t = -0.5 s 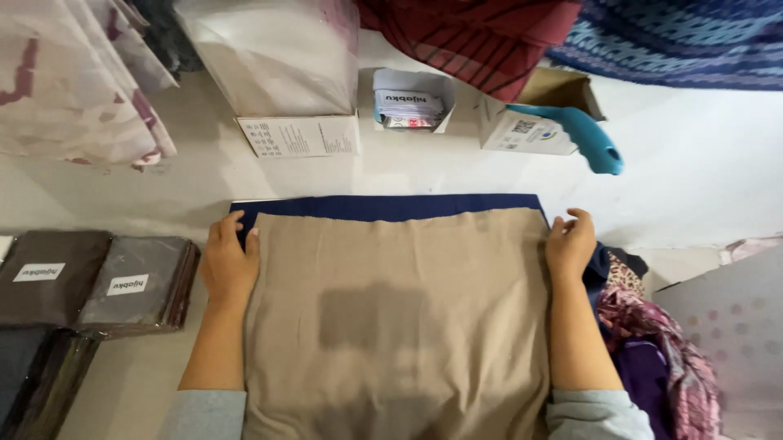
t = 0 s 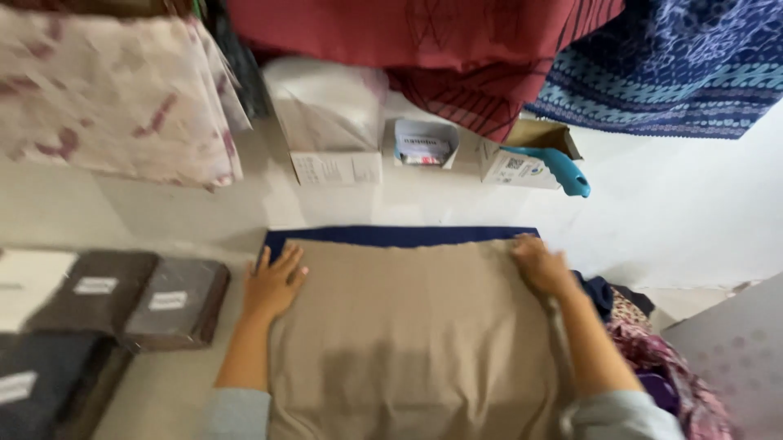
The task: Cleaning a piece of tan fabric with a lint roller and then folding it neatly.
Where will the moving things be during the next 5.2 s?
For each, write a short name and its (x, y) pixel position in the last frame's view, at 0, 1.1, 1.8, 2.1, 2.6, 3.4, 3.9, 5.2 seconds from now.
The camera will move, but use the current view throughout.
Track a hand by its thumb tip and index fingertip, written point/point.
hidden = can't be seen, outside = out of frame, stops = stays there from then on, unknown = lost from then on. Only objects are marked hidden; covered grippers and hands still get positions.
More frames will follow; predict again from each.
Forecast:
blue-handled lint roller: (547, 156) (361, 360) (391, 399) (374, 330) (354, 285) (376, 253) (460, 415) (450, 282)
left hand: (304, 270)/(302, 252) (234, 276)/(242, 263) (299, 289)/(304, 271) (311, 315)/(310, 286) (307, 320)/(301, 288) (303, 320)/(298, 288) (306, 321)/(298, 291) (298, 314)/(291, 297)
right hand: (528, 248)/(529, 246) (376, 399)/(364, 365) outside/(402, 419) (386, 375)/(377, 340) (363, 323)/(355, 293) (383, 286)/(382, 257) outside/(474, 427) (462, 314)/(461, 285)

